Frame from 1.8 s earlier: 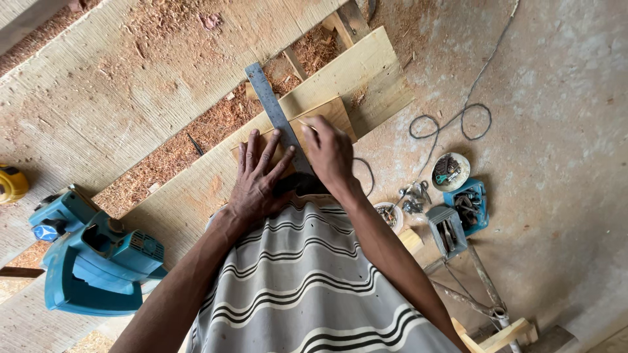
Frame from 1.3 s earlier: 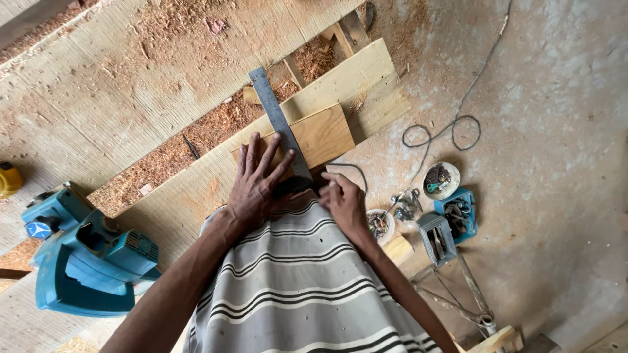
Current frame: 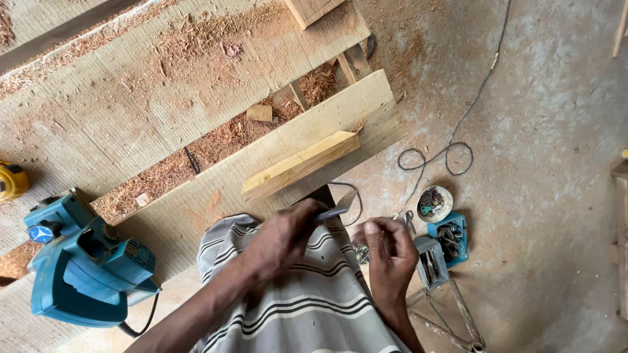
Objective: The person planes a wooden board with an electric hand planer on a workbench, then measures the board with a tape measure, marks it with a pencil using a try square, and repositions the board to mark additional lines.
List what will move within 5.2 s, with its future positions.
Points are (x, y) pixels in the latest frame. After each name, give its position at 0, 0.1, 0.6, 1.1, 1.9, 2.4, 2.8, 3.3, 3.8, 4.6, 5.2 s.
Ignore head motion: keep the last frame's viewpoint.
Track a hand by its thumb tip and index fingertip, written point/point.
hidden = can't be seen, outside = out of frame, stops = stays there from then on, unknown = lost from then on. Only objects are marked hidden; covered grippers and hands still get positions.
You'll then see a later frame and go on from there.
metal try square with black handle: (332, 211) (316, 206) (302, 186) (305, 186) (306, 185) (307, 183) (370, 165) (402, 189) (360, 159) (308, 178) (307, 178)
short yellow pencil: hidden hidden hidden (345, 192) (324, 181) hidden hidden hidden hidden hidden hidden
short tapered wooden board with a dark knot: (300, 165) (300, 165) (305, 156) (309, 158) (308, 158) (308, 156) (303, 160) (297, 156) (305, 158) (322, 156) (324, 158)
left hand: (304, 234)/(323, 212) (296, 219)/(306, 205) (281, 199)/(283, 167) (278, 203)/(287, 170) (278, 201)/(287, 170) (278, 194)/(286, 165) (269, 191)/(268, 153) (268, 182)/(260, 138) (288, 179)/(273, 165) (286, 186)/(298, 161) (285, 187)/(299, 162)
right hand: (364, 226)/(365, 221) (349, 216)/(358, 208) (316, 206)/(314, 210) (344, 198)/(349, 184) (324, 190)/(327, 173) (336, 204)/(330, 190) (366, 196)/(358, 202) (398, 212)/(389, 215) (364, 183)/(352, 186) (323, 195)/(319, 192) (322, 197)/(316, 196)

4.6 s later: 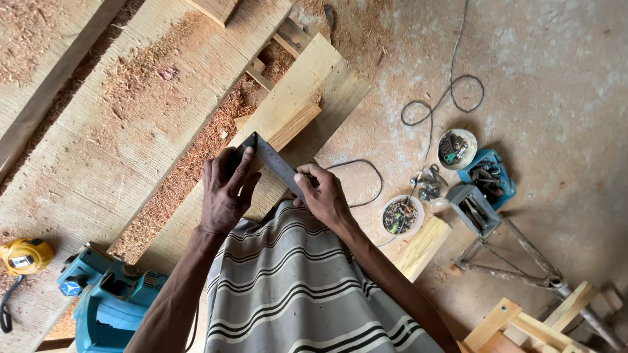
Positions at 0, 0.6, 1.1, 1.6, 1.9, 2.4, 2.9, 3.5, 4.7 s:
metal try square with black handle: (276, 163) (275, 164) (279, 166) (270, 157) (280, 165) (278, 165) (389, 112) (307, 136) (288, 132)
short yellow pencil: hidden hidden (309, 157) hidden hidden hidden hidden hidden (322, 158)
short tapered wooden board with a dark knot: (278, 137) (280, 138) (280, 140) (282, 137) (280, 136) (275, 138) (256, 122) (251, 153) (260, 149)
left hand: (258, 178)/(253, 149) (259, 180)/(255, 150) (259, 178)/(256, 151) (259, 178)/(256, 150) (259, 176)/(255, 148) (259, 175)/(239, 139) (246, 113)/(238, 106) (269, 166)/(257, 156) (254, 139)/(263, 116)
right hand: (296, 175)/(296, 173) (296, 177)/(293, 178) (311, 164)/(311, 143) (284, 155)/(277, 136) (296, 150)/(285, 137) (309, 173)/(304, 165) (391, 143)/(388, 144) (328, 158)/(327, 162) (307, 152)/(308, 157)

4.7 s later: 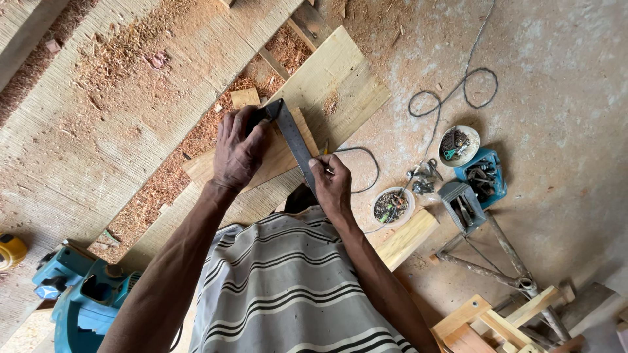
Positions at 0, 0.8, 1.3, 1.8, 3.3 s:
metal try square with black handle: (293, 137) (297, 138) (297, 137) (298, 139) (293, 168)
short yellow pencil: (327, 169) (302, 105) (330, 144) hidden (361, 170)
short tapered wooden board with a dark knot: (261, 155) (238, 159) (241, 160) (240, 162) (260, 166)
left hand: (254, 142)/(267, 119) (304, 151)/(271, 113) (306, 153)/(272, 115) (305, 155)/(270, 114) (268, 183)/(264, 150)
right hand: (312, 161)/(312, 165) (310, 118)/(305, 89) (335, 155)/(326, 138) (340, 189)/(330, 181) (353, 179)/(348, 163)

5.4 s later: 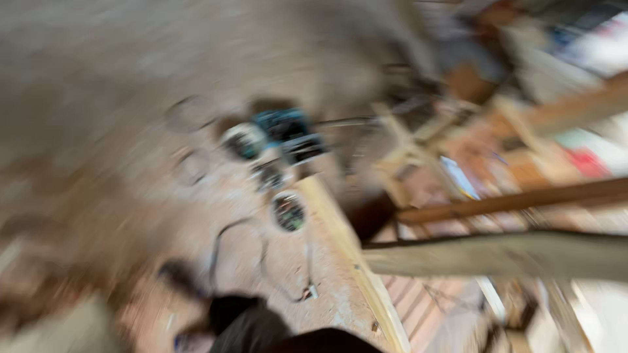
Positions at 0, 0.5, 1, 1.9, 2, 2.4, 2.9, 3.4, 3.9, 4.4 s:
metal try square with black handle: hidden (105, 313) outside outside outside outside outside outside (71, 310) (94, 310)
right hand: (120, 347)/(123, 346) (128, 315)/(139, 320) outside outside outside outside outside outside (104, 317)/(118, 322) (123, 318)/(141, 323)

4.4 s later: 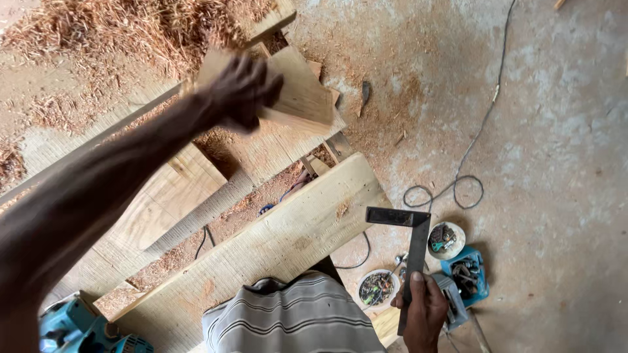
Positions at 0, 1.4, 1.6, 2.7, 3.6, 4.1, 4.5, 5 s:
metal try square with black handle: (418, 245) (310, 265) (310, 266) (311, 267) (362, 234) (362, 233) (366, 239) (423, 243)
short yellow pencil: hidden (348, 262) (341, 271) hidden (374, 232) (371, 228) hidden hidden
short tapered wooden board with orange grain: (275, 90) (307, 236) (310, 235) (311, 236) (315, 229) (315, 229) (318, 230) (302, 233)
left hand: (257, 112)/(280, 76) (282, 275)/(294, 247) (284, 277)/(294, 247) (280, 274)/(293, 247) (335, 250)/(349, 219) (336, 250)/(351, 219) (335, 247)/(351, 215) (274, 263)/(281, 229)
right hand: (417, 273)/(404, 280) (348, 282)/(345, 263) (342, 282)/(344, 261) (332, 287)/(326, 267) (379, 246)/(378, 224) (376, 242)/(374, 219) (409, 261)/(397, 244) (415, 274)/(410, 279)

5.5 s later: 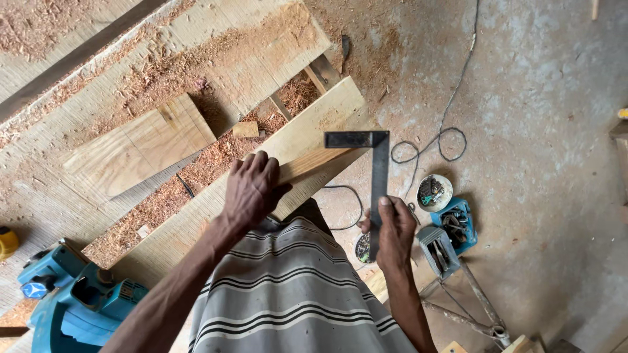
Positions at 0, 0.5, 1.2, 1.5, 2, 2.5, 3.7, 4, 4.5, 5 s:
metal try square with black handle: (380, 169) (318, 160) (303, 174) (303, 174) (303, 169) (334, 158) (360, 151) (354, 131) (260, 78) (226, 64)
short yellow pencil: hidden hidden hidden hidden (306, 156) (375, 157) hidden hidden (298, 57) (249, 22)
short tapered wooden board with orange grain: (304, 171) (301, 153) (317, 147) (315, 149) (318, 146) (320, 140) (305, 148) (301, 144) (248, 200) (269, 204)
left hand: (286, 185)/(269, 169) (285, 183)/(251, 130) (283, 182)/(291, 154) (284, 183)/(293, 154) (283, 181)/(294, 154) (309, 161)/(319, 132) (325, 149)/(342, 119) (296, 158)/(296, 118) (213, 208)/(203, 191) (286, 244)/(235, 261)
right hand: (383, 199)/(373, 203) (332, 190)/(322, 194) (318, 193)/(313, 191) (317, 194)/(313, 190) (314, 164)/(308, 144) (381, 168)/(377, 149) (397, 165)/(384, 146) (363, 159)/(356, 166) (294, 91)/(297, 81) (261, 67)/(247, 36)

